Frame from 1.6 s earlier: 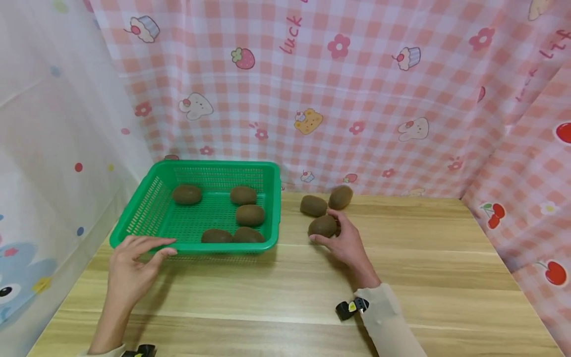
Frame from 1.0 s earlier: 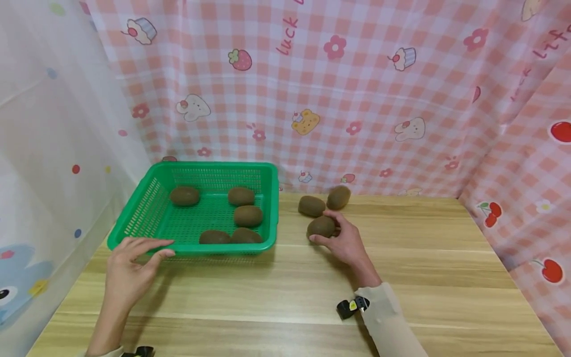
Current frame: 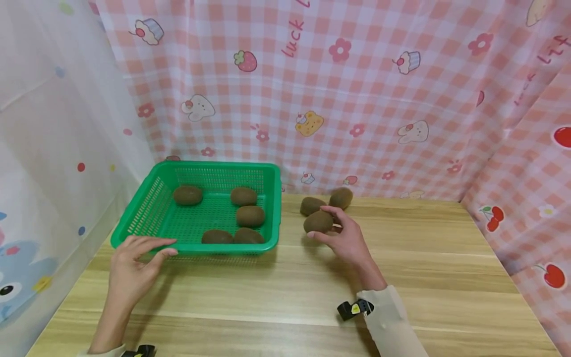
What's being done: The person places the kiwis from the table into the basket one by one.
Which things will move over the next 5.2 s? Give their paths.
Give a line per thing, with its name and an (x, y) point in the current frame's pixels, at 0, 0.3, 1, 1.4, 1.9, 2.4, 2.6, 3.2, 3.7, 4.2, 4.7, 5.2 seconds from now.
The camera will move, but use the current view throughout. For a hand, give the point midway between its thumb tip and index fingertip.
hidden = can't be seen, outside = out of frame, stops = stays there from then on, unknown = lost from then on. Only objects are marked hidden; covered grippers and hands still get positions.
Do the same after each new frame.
brown kiwi: (319, 223) (315, 222) (301, 220) (294, 212) (278, 201) (261, 192) (256, 191) (244, 189) (234, 187) (229, 188) (225, 188) (203, 203)
right hand: (312, 218) (308, 217) (296, 215) (288, 207) (272, 197) (256, 188) (252, 188) (241, 185) (230, 183) (225, 184) stops

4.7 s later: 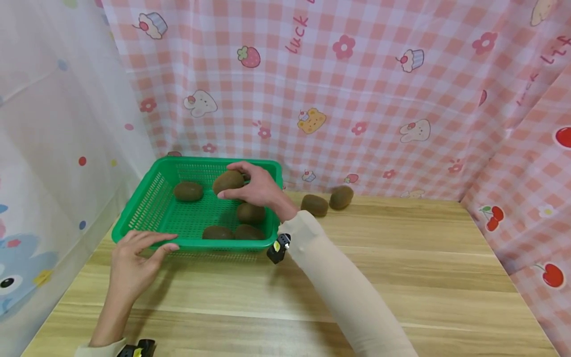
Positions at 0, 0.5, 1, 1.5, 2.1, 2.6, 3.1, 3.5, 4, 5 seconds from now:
brown kiwi: (228, 183) (206, 197) stops
right hand: (224, 181) (223, 181) (227, 180) (235, 185) (252, 188) (269, 189) (289, 187) (299, 188) (302, 194) (310, 201)

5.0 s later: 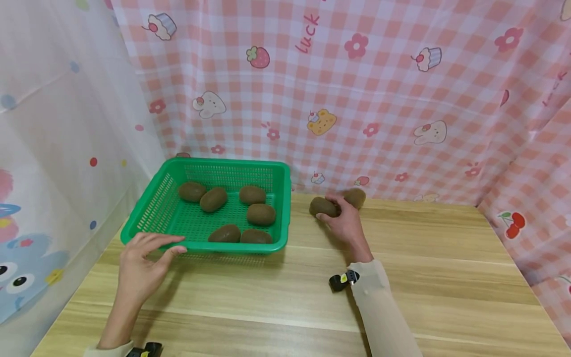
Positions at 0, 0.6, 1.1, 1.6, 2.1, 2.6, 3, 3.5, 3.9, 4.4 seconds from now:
brown kiwi: (323, 207) (324, 206) (323, 202) (322, 198) (319, 197) (310, 197) (303, 198) (289, 204) (277, 202) (258, 194)
right hand: (319, 204) (319, 202) (319, 199) (319, 196) (315, 194) (307, 193) (301, 194) (289, 195) (279, 190) (261, 181)

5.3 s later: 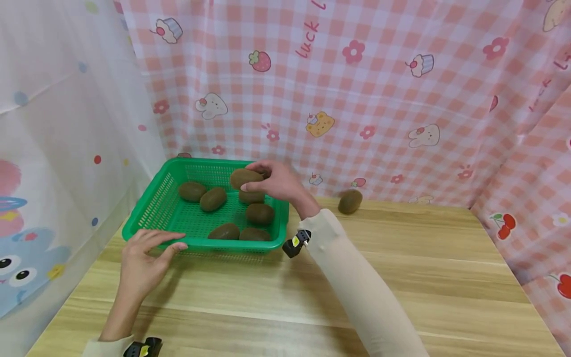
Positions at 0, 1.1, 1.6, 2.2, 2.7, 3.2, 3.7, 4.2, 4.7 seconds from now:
brown kiwi: (246, 179) (200, 216) stops
right hand: (244, 178) (234, 181) (241, 179) (253, 182) (260, 186) (276, 189) (297, 189) (313, 185) (326, 183)

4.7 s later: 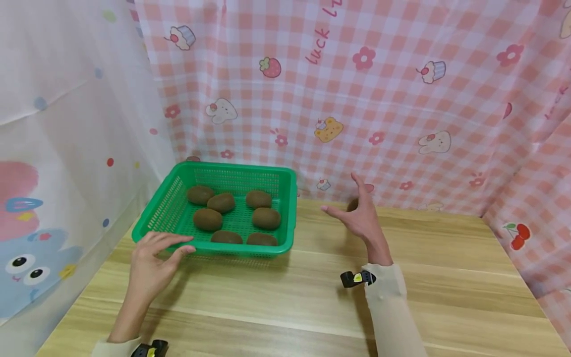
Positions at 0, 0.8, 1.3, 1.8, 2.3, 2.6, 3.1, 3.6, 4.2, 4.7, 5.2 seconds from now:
brown kiwi: (355, 205) (355, 205) (355, 205) (359, 206) (358, 206) (358, 207) (356, 203) (349, 198) (340, 196) (333, 197) (327, 197)
right hand: (334, 188) (347, 193) (350, 197) (353, 201) (354, 202) (354, 202) (352, 200) (345, 195) (336, 194) (327, 194) (322, 194)

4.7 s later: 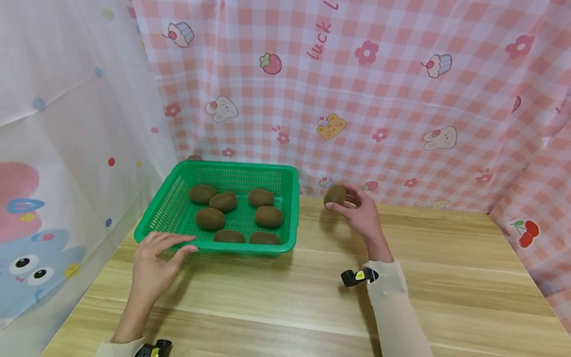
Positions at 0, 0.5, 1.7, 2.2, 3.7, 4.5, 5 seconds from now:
brown kiwi: (335, 196) (329, 196) (303, 199) (296, 201) (266, 195) (254, 189) (250, 190)
right hand: (330, 192) (325, 192) (300, 196) (292, 198) (263, 192) (251, 186) (248, 187)

